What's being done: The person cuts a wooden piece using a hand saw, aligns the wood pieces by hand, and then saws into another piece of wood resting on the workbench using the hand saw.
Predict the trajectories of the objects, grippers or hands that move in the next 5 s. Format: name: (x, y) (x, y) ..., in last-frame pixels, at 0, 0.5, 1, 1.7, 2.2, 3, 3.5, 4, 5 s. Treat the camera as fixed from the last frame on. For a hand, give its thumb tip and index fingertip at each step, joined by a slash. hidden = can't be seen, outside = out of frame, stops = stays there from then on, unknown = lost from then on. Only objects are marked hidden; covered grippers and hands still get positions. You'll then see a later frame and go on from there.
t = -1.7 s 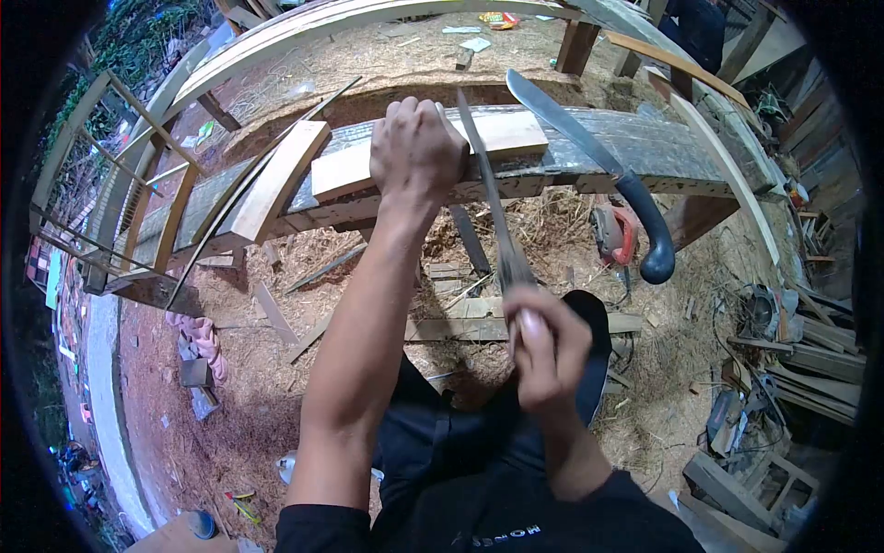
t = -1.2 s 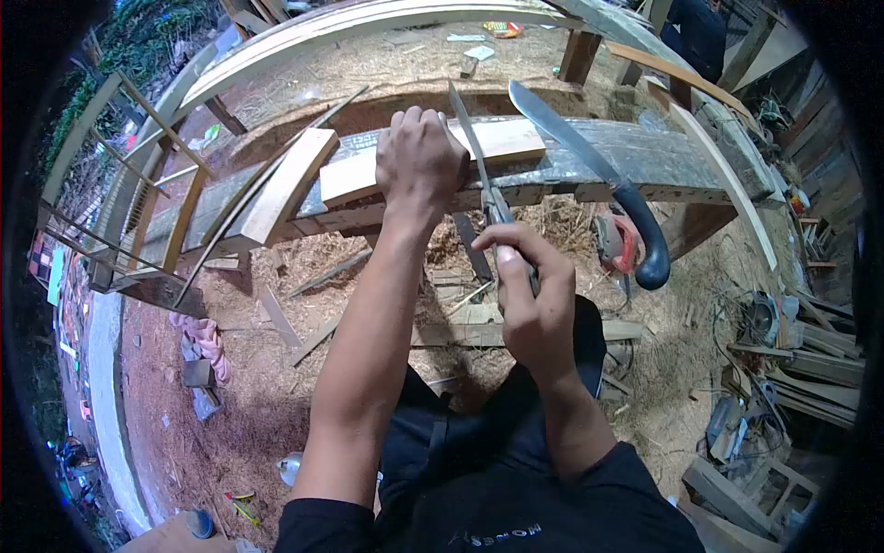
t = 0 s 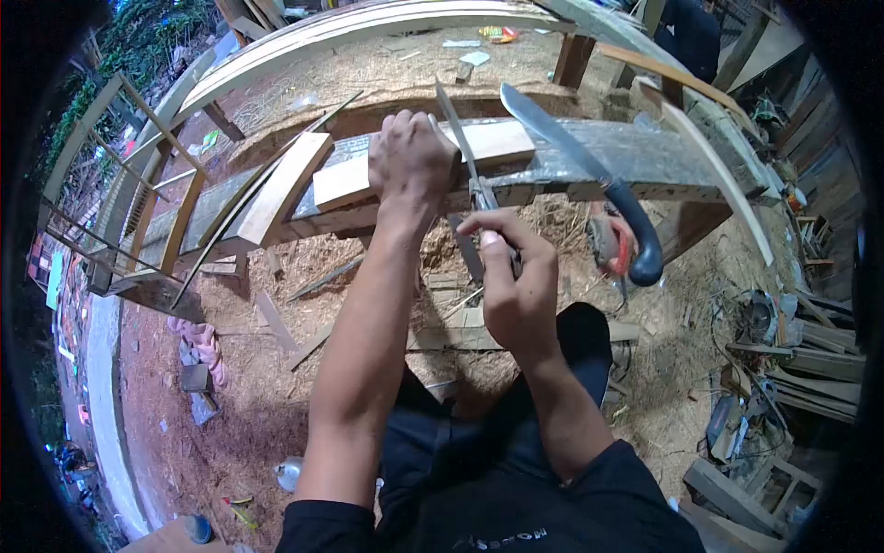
hand saw: (475, 177) (483, 202) (482, 210) (479, 206) (487, 185) (548, 203) (591, 172) (545, 174) (568, 170)
pale curved wood piece with saw cut: (428, 158) (427, 161) (425, 161) (418, 158) (410, 152) (356, 192) (426, 249) (432, 267) (447, 259)
left hand: (433, 123)/(428, 134) (437, 128)/(427, 140) (442, 178)/(430, 136) (413, 175)/(370, 152) (385, 171)/(344, 163) (320, 236)/(295, 232) (357, 260)/(328, 241) (349, 242)/(341, 244) (386, 266)/(366, 237)
right hand: (493, 238)/(470, 234) (505, 277)/(483, 269) (508, 295)/(508, 243) (504, 295)/(498, 248) (522, 262)/(493, 232) (607, 308)/(588, 283) (565, 260)/(579, 213) (547, 264)/(546, 243) (573, 247)/(564, 234)

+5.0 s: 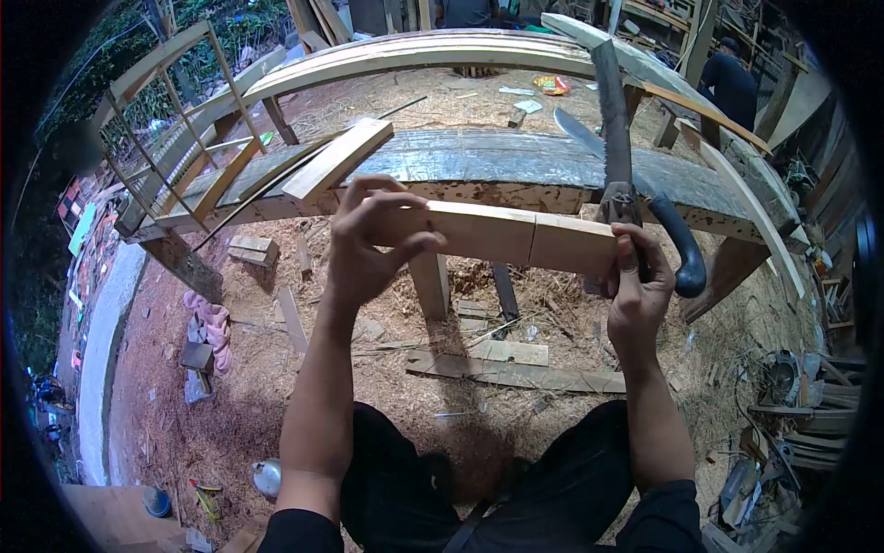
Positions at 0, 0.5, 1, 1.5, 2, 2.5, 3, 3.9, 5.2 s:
hand saw: (617, 163) (613, 157) (614, 161) (608, 158) (596, 159) (615, 166) (620, 158) (556, 205) (536, 236)
pale curved wood piece with saw cut: (495, 235) (489, 229) (493, 225) (478, 234) (473, 239) (492, 227) (468, 184) (482, 168) (475, 167)
left hand: (431, 234)/(417, 199) (440, 257)/(422, 196) (446, 253)/(427, 194) (369, 178)/(382, 206) (362, 179)/(377, 204) (475, 260)/(465, 198) (448, 220)/(423, 166) (482, 185)/(488, 146) (499, 167)/(492, 147)
right hand: (621, 240)/(612, 229) (589, 252)/(605, 212) (598, 243)/(606, 218) (598, 243)/(601, 221) (596, 241)/(594, 221) (604, 235)/(605, 217) (615, 239)/(627, 194) (580, 295)/(585, 241) (560, 320)/(556, 287)

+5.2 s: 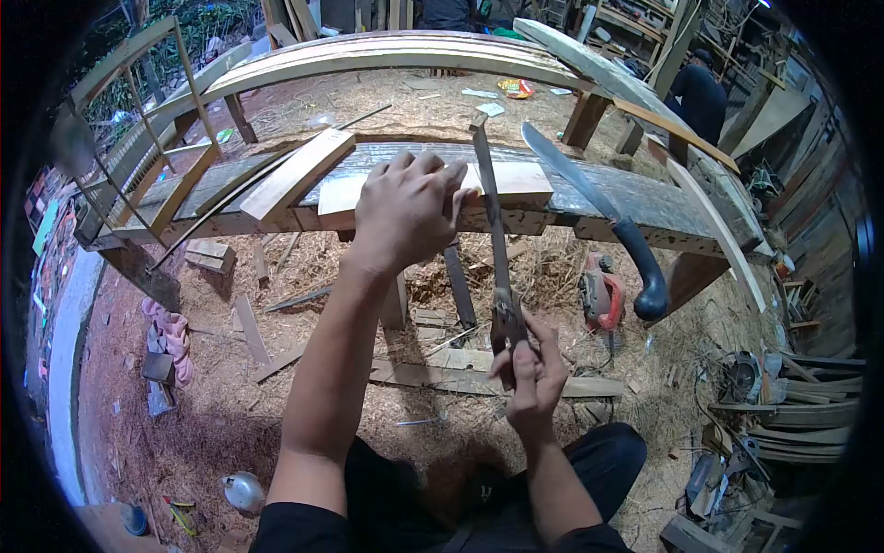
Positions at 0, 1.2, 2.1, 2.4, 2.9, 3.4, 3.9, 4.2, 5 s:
hand saw: (500, 263) (501, 263) (497, 248) (506, 221) (501, 192) stops
right hand: (522, 346)/(518, 312) (526, 345)/(523, 310) (509, 343)/(501, 312) (529, 323)/(544, 268) (549, 296)/(540, 258) (562, 273)/(544, 239) (558, 302)/(547, 263) (546, 278)/(532, 244) (538, 278)/(514, 276)

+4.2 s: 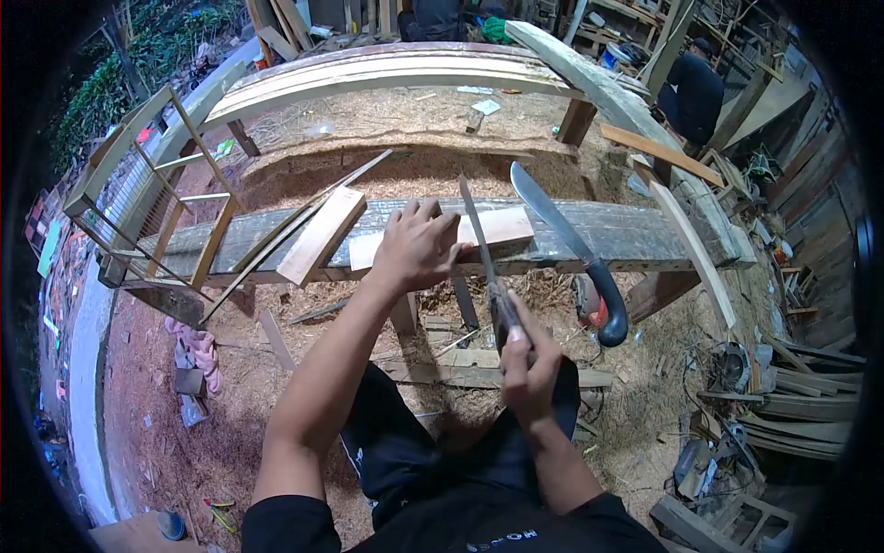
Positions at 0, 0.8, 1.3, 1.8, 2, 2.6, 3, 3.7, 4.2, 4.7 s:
hand saw: (489, 265) (489, 267) (495, 276) (490, 283) (486, 279) (491, 274) (493, 278) (502, 312) (496, 275) (491, 263)
right hand: (517, 337)/(511, 304) (512, 335)/(496, 332) (517, 351)/(503, 350) (512, 361)/(498, 359) (506, 360)/(493, 358) (521, 345)/(516, 307) (529, 346)/(515, 309) (543, 373)/(527, 336) (529, 333)/(505, 325) (521, 320)/(500, 316)

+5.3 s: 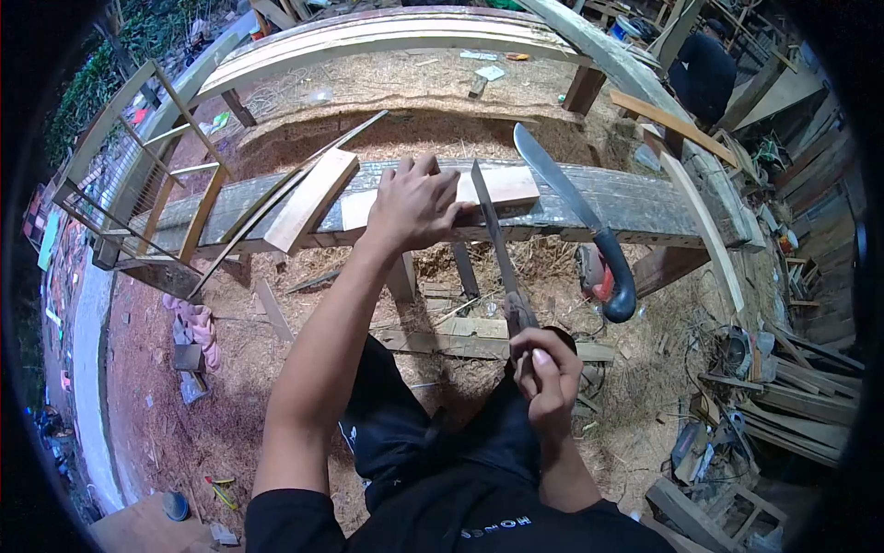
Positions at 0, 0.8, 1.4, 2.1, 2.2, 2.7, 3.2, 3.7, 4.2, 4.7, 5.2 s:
hand saw: (506, 270) (493, 247) (499, 250) (494, 207) (498, 210) (485, 173) (484, 169) (489, 193) (489, 179) (490, 167) (511, 241)
pale curved wood piece with saw cut: (442, 195) (446, 205) (441, 193) (440, 175) stops
left hand: (452, 207)/(448, 177) (458, 220)/(455, 185) (450, 172)/(434, 175) (438, 137)/(429, 151) (437, 144)/(430, 165) (435, 148)/(432, 161) (436, 150)/(433, 161) (437, 153)/(432, 164) (438, 151)/(432, 170) (435, 153)/(435, 163) (438, 150)/(435, 160)
right hand: (538, 351)/(515, 347) (521, 332)/(497, 323) (540, 324)/(539, 301) (534, 260)/(529, 292) (545, 260)/(541, 295) (535, 197)/(546, 226) (526, 188)/(544, 213) (531, 217)/(543, 248) (530, 205)/(540, 233) (532, 187)/(551, 209) (541, 263)/(563, 293)

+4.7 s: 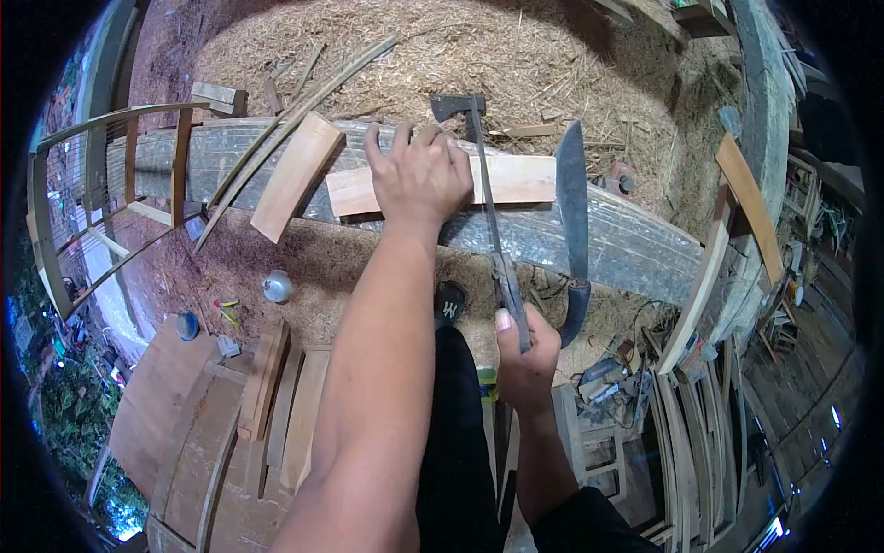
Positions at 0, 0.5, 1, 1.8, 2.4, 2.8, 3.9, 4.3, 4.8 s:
hand saw: (493, 228) (490, 273) (483, 225) (486, 218) (486, 270) (502, 247) (481, 215) (481, 215) (480, 256)
pale curved wood piece with saw cut: (442, 182) (440, 182) (443, 180) (443, 179) (440, 180) (446, 150) (436, 172) stops
left hand: (446, 143)/(447, 138) (450, 142)/(448, 135) (450, 144)/(449, 140) (453, 143)/(440, 145) (450, 144)/(439, 149) (455, 114)/(441, 134) (445, 137)/(437, 147) stops
right hand: (507, 309)/(509, 336) (491, 335)/(496, 357) (490, 300)/(492, 323) (496, 286)/(490, 310) (496, 337)/(488, 359) (518, 312)/(508, 343) (483, 291)/(478, 316) (484, 291)/(478, 315) (485, 322)/(478, 344)

